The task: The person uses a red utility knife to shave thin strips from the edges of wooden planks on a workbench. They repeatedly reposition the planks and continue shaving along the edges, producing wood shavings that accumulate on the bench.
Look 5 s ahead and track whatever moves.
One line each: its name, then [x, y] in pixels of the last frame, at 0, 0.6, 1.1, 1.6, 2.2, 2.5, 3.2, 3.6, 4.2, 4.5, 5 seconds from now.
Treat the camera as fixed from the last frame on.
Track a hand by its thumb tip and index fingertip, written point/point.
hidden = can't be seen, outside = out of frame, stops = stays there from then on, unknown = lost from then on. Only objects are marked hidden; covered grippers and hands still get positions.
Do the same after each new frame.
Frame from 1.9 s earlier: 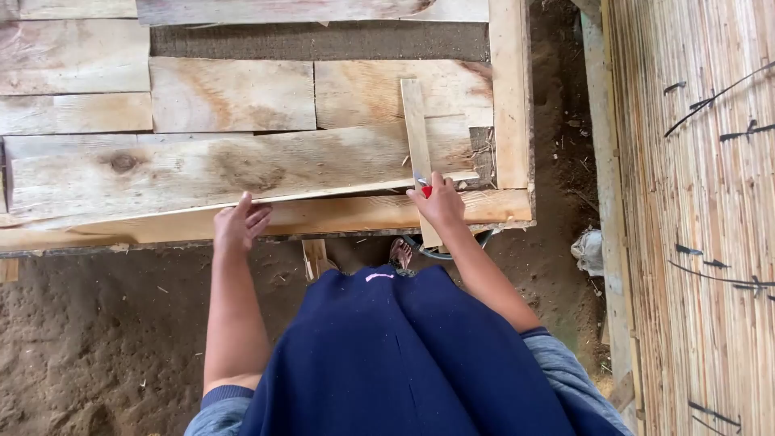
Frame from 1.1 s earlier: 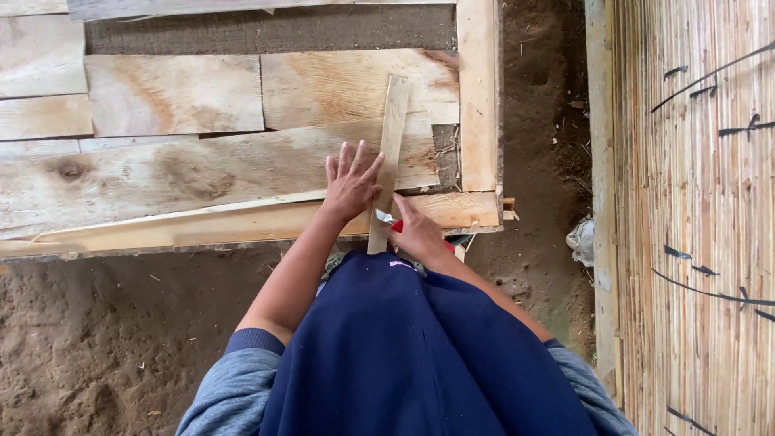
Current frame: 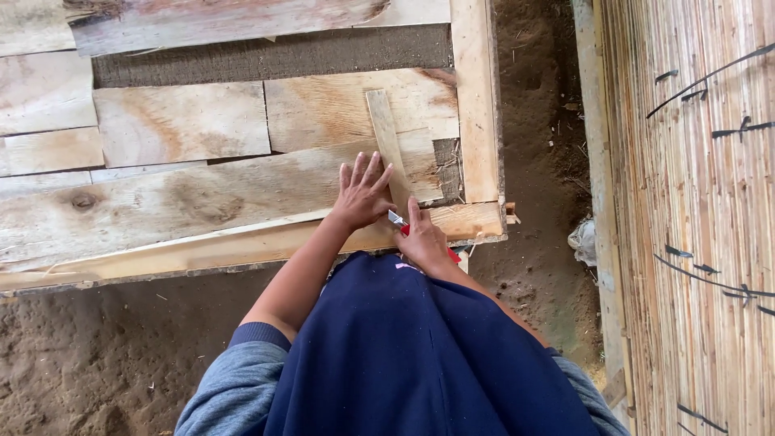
red utility knife: [409, 233] [414, 232] [414, 198] [409, 190] [417, 196] [420, 195] [469, 149] [450, 142] [415, 132] [410, 127] [419, 128]
narrow wooden straightedge slat: [391, 170] [395, 167] [392, 130] stops
long wood veneer sheet with a dark knot: [212, 199] [203, 201] [203, 166] [211, 162] [213, 165] stops
left hand: [396, 211]/[393, 167] [372, 176]/[364, 143] [367, 121]/[367, 88] [394, 164]/[386, 119] [398, 164]/[389, 117] stops
right hand: [398, 233]/[412, 199] [402, 232]/[416, 196] [401, 199]/[415, 161] [394, 192]/[409, 157] [400, 204]/[414, 161] [403, 205]/[415, 161] [452, 133]/[453, 130] [439, 112]/[437, 110] [396, 115]/[407, 113] [388, 108]/[400, 106] [401, 110]/[412, 113]

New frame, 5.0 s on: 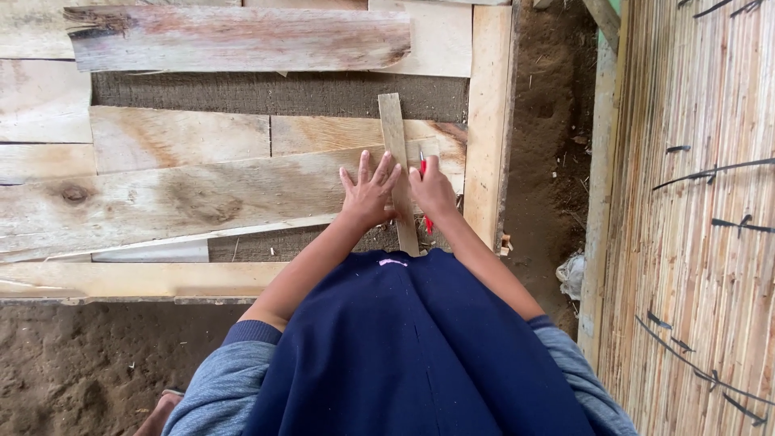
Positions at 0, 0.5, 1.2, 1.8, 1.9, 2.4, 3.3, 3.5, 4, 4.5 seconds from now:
red utility knife: [425, 189] [416, 230] [414, 231] [430, 189] [420, 182] [416, 188] [423, 234] [419, 238] [422, 239] [427, 231]
right hand: [410, 171]/[420, 171] [405, 238]/[416, 221] [403, 241]/[414, 216] [413, 179]/[428, 180] [406, 170]/[420, 170] [398, 165]/[411, 164] [403, 215]/[417, 214] [410, 228]/[422, 227] [413, 238]/[423, 237] [415, 229]/[429, 231]

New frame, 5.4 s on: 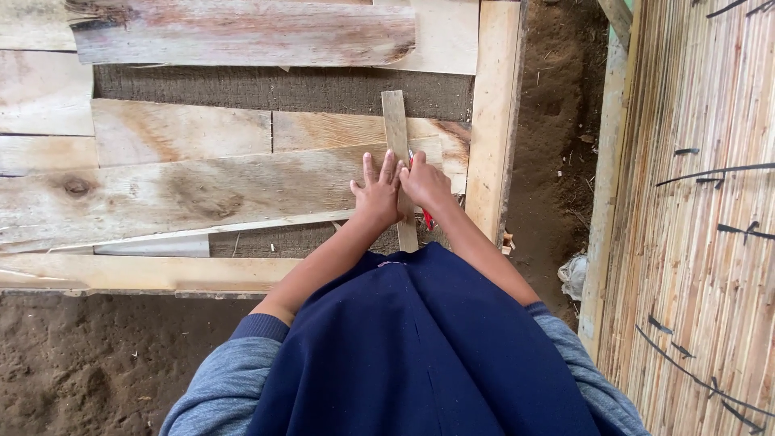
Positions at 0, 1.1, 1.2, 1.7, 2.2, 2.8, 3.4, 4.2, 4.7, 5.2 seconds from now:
red utility knife: [419, 194] [441, 252] [441, 250] [443, 250] [444, 254] [457, 269] [426, 192] [422, 208] [433, 246] [444, 251]
right hand: [401, 169]/[414, 167] [411, 230]/[423, 229] [411, 231]/[423, 230] [414, 234]/[426, 233] [411, 241]/[422, 240] [419, 234]/[431, 234] [401, 162]/[415, 162] [403, 193]/[416, 191] [408, 222]/[420, 222] [412, 237]/[426, 232]

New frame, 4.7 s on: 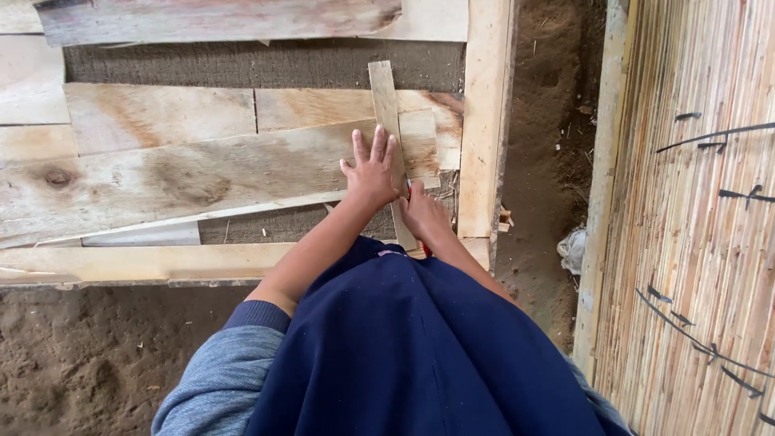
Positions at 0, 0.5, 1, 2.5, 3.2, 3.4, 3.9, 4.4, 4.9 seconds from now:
red utility knife: [415, 216] [424, 218] [458, 233] [454, 257] [434, 265] stops
narrow wooden straightedge slat: [395, 155] [395, 155] [395, 155] [395, 155] [421, 113] [410, 96] [496, 79] [396, 109] [379, 143]
long wood veneer sheet with a dark knot: [200, 178] [200, 178] [200, 178] [200, 178] [193, 181] [192, 184] [214, 177] [255, 170] [254, 173]
small rectangular veneer offcut: hidden hidden [422, 148] [477, 143] [486, 134] stops
left hand: [397, 194]/[392, 139] [400, 197]/[393, 140] [401, 199]/[392, 141] [399, 200]/[390, 142] [346, 184]/[328, 134] [352, 206]/[331, 143] [294, 206]/[314, 156] [348, 188]/[363, 148] [376, 179]/[368, 146]
right hand: [399, 200]/[412, 199] [405, 215]/[419, 210] [434, 210]/[447, 208] [447, 179]/[470, 182] [397, 196]/[419, 191] [395, 191]/[408, 187] [441, 177]/[450, 171] [406, 196]/[422, 178] [371, 214]/[397, 181]

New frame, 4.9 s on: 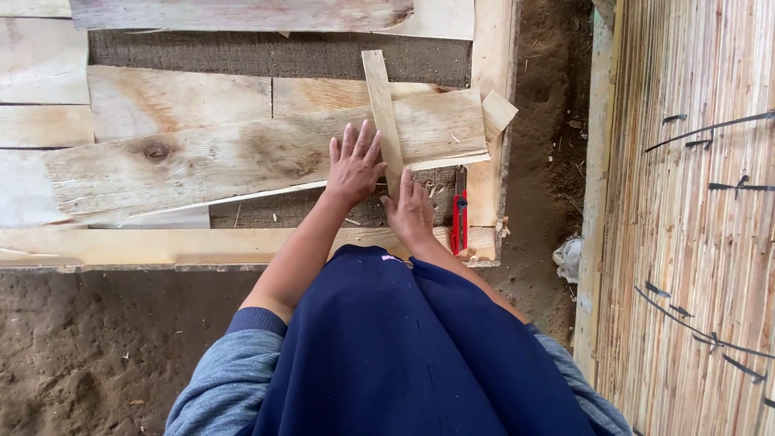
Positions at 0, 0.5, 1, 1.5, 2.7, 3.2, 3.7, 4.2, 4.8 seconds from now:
red utility knife: [460, 218] [460, 218] [460, 218] [460, 218] [491, 232] [372, 223] [354, 214] [351, 215] [365, 207]
narrow wooden straightedge slat: [387, 136] [367, 135] [361, 135] [360, 134] [363, 141] [360, 137] [356, 135] [355, 137] [358, 145]
long wood veneer sheet with a dark knot: [269, 156] [270, 154] [270, 154] [270, 154] [285, 153] [272, 156] stops
left hand: [387, 165]/[380, 134] [371, 167]/[363, 133] [366, 170]/[359, 134] [365, 185]/[358, 134] [384, 180]/[388, 154] [366, 183]/[357, 140] [360, 183]/[354, 137] stops
right hand: [382, 198]/[408, 166] [362, 207]/[390, 168] [357, 207]/[381, 169] [355, 210]/[378, 170] [445, 223]/[454, 211] [369, 225]/[385, 189] [364, 225]/[378, 186] [362, 224]/[378, 186] [371, 216]/[379, 189]

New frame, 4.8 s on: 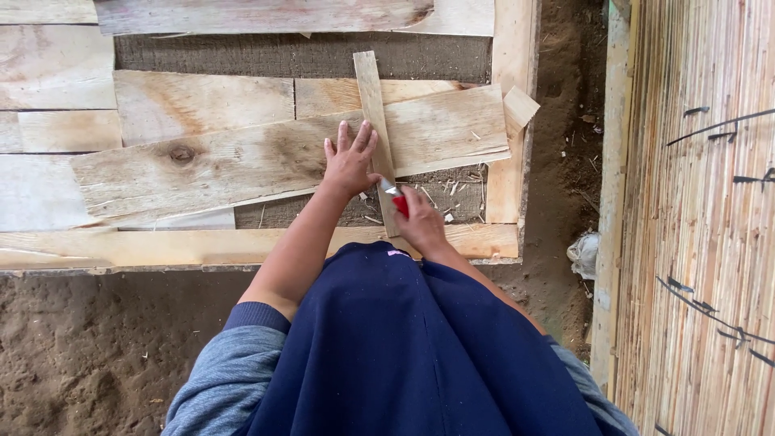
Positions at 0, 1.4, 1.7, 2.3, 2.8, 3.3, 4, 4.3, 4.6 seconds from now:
red utility knife: [401, 205] [393, 149] [394, 157] [396, 201] [396, 196] [400, 167] [393, 148] [393, 147] [396, 155]
right hand: [394, 214]/[401, 187] [374, 126]/[387, 126] [372, 137]/[384, 137] [378, 182]/[391, 182] [387, 199]/[399, 201] [384, 147]/[397, 148] [377, 129]/[390, 129] stops

